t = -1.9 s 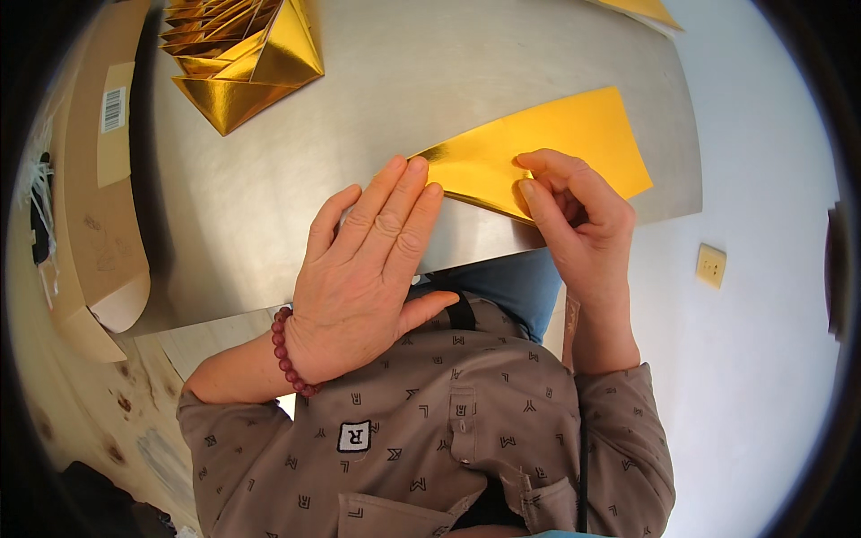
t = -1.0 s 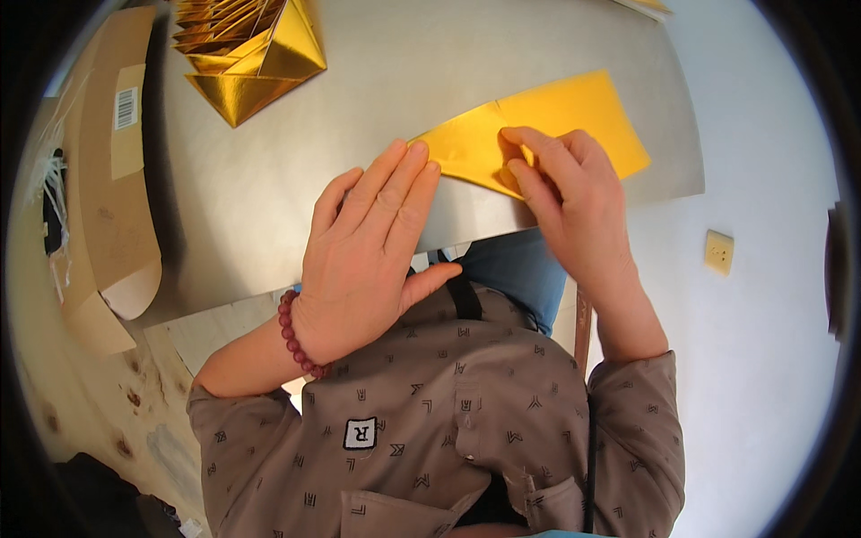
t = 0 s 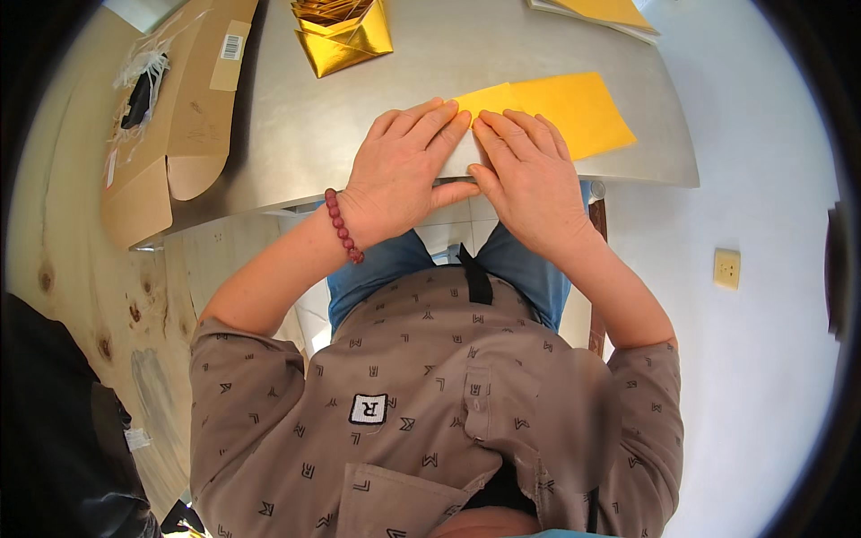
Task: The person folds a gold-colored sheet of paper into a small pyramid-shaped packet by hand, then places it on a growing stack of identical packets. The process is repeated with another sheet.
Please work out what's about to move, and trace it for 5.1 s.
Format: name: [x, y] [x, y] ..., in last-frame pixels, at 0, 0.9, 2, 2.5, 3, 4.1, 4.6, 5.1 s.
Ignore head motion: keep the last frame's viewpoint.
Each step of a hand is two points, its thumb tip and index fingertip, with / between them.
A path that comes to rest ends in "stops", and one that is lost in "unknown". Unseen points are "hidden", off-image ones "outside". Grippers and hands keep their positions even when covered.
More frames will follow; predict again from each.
gold foil paper sheet: [541, 108] [541, 116] [540, 73] [532, 90] [540, 102] [538, 131] [544, 110] [550, 112]
left hand: [470, 186]/[463, 116] [465, 183]/[468, 121] [538, 226]/[542, 153] [628, 232]/[641, 199] [542, 84]/[560, 80] [447, 138]/[469, 108] [439, 137]/[457, 109] [467, 111]/[457, 102]
right hand: [476, 167]/[482, 128] [482, 189]/[486, 137] [573, 114]/[571, 97] [569, 93]/[559, 82] [556, 112]/[555, 94] [521, 182]/[540, 116] [549, 153]/[554, 148] [556, 137]/[566, 145]

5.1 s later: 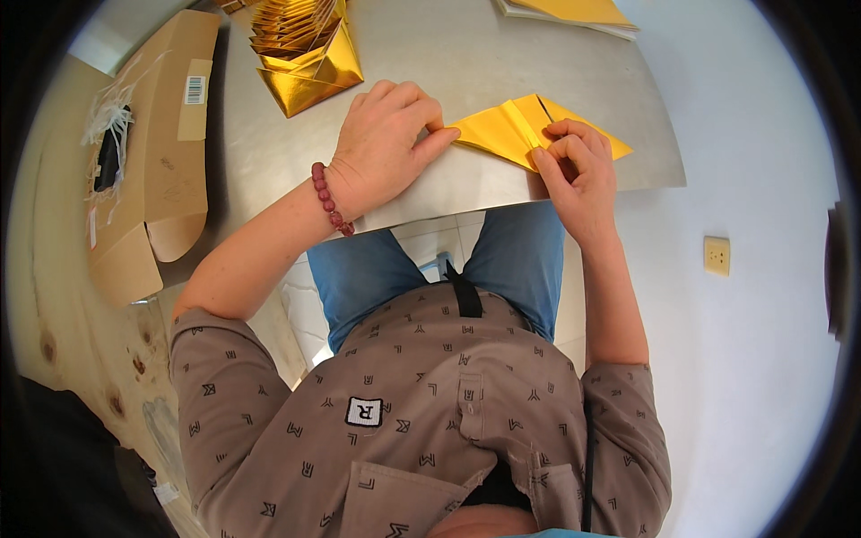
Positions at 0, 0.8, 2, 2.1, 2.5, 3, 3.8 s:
left hand: [446, 137]/[434, 128] [477, 253]/[488, 166] [461, 265]/[488, 169] stops

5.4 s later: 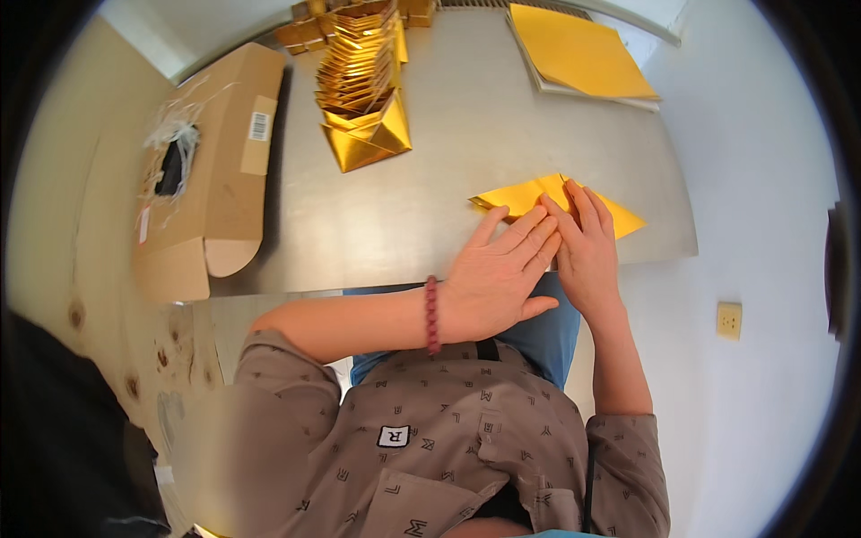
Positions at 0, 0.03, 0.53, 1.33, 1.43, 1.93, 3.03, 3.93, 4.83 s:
gold foil paper sheet: [549, 195] [550, 194] [540, 202] [548, 204] [541, 203] [556, 209] [551, 224] [541, 199] [547, 201]
left hand: [545, 301]/[551, 231] [547, 301]/[552, 232] [507, 277]/[504, 221] [510, 259]/[507, 213] [510, 259]/[509, 213] [506, 261]/[506, 214] [487, 268]/[497, 235] [535, 222]/[526, 176] [537, 233]/[521, 176]
right hand: [559, 228]/[550, 199] [558, 227]/[549, 199] [555, 219]/[548, 193] [532, 237]/[530, 205] [524, 241]/[524, 209] [578, 274]/[580, 246] [577, 260]/[582, 231] [569, 192]/[561, 165] [626, 201]/[639, 172]

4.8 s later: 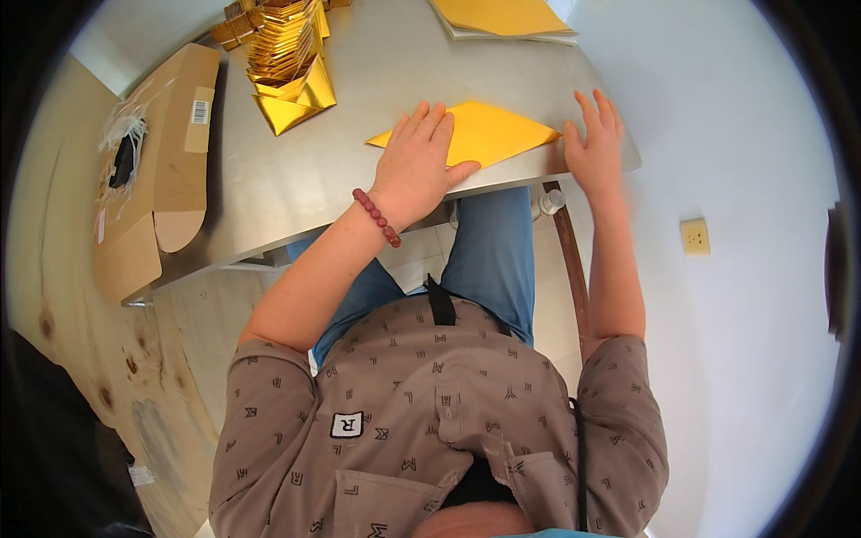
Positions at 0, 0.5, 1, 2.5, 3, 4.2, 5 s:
gold foil paper sheet: [475, 133] [464, 136] [461, 138] [445, 126] [447, 128] [448, 134] [449, 136]
left hand: [470, 164]/[445, 115] [471, 166]/[458, 122] [361, 191]/[359, 153] [418, 197]/[413, 168] [449, 222]/[437, 174] [449, 227]/[441, 176] [440, 213]/[437, 169]
right hand: [556, 123]/[564, 95] [479, 125]/[469, 105] [479, 128]/[470, 106] [467, 99]/[470, 89] [459, 117]/[463, 98] [448, 126]/[445, 105] [446, 127]/[444, 104]

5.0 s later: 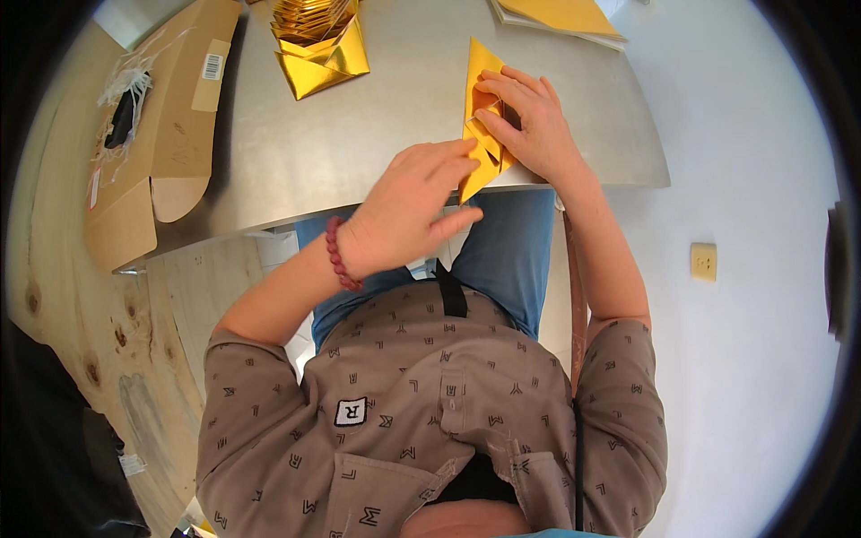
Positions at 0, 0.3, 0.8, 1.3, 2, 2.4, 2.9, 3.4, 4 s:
left hand: [470, 207]/[473, 160] [445, 102]/[450, 91] [464, 101]/[465, 89] [463, 115]/[471, 86] [463, 122]/[473, 87] [464, 121]/[473, 89] [466, 122]/[474, 90] [468, 128]/[474, 94] [466, 144]/[473, 106]
right hand: [483, 114]/[484, 89] [481, 114]/[482, 88] [482, 114]/[484, 88] [491, 119]/[490, 94] [493, 132]/[498, 88] [501, 141]/[494, 104] [524, 202]/[503, 178] [494, 124]/[497, 89] [498, 207]/[494, 158]

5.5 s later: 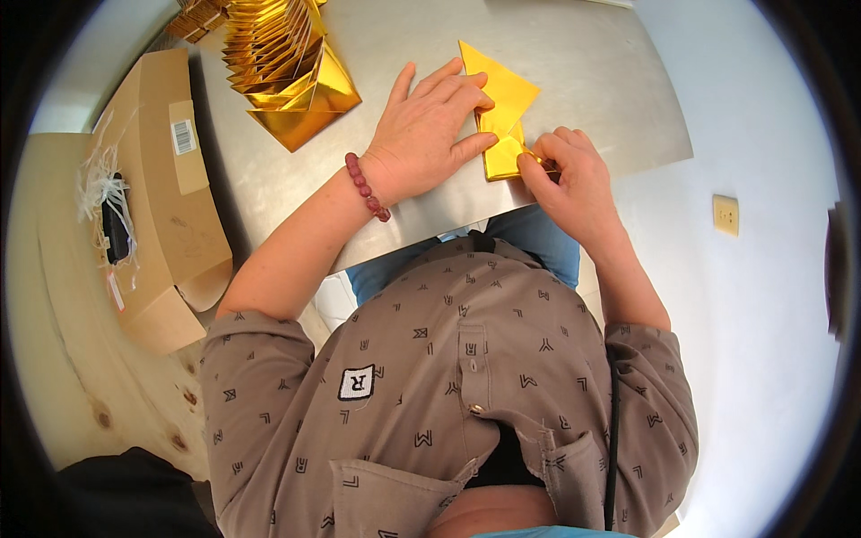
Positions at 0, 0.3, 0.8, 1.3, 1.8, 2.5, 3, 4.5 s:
gold foil paper sheet: [503, 118] [505, 118] [520, 159] [500, 102] [477, 91] [465, 93] [457, 86] [447, 86]
left hand: [491, 139]/[480, 105] [486, 136]/[479, 105] [504, 184]/[501, 147] [497, 134]/[495, 113] [467, 117]/[478, 126] [471, 130]/[472, 119] [465, 117]/[465, 115] [452, 112]/[459, 110]
right hand: [525, 161]/[538, 167] [558, 178]/[566, 183] [529, 205]/[521, 196] [540, 175]/[539, 155] [533, 154]/[525, 132] [537, 147]/[529, 130] [529, 141]/[522, 125] [540, 121]/[522, 118]

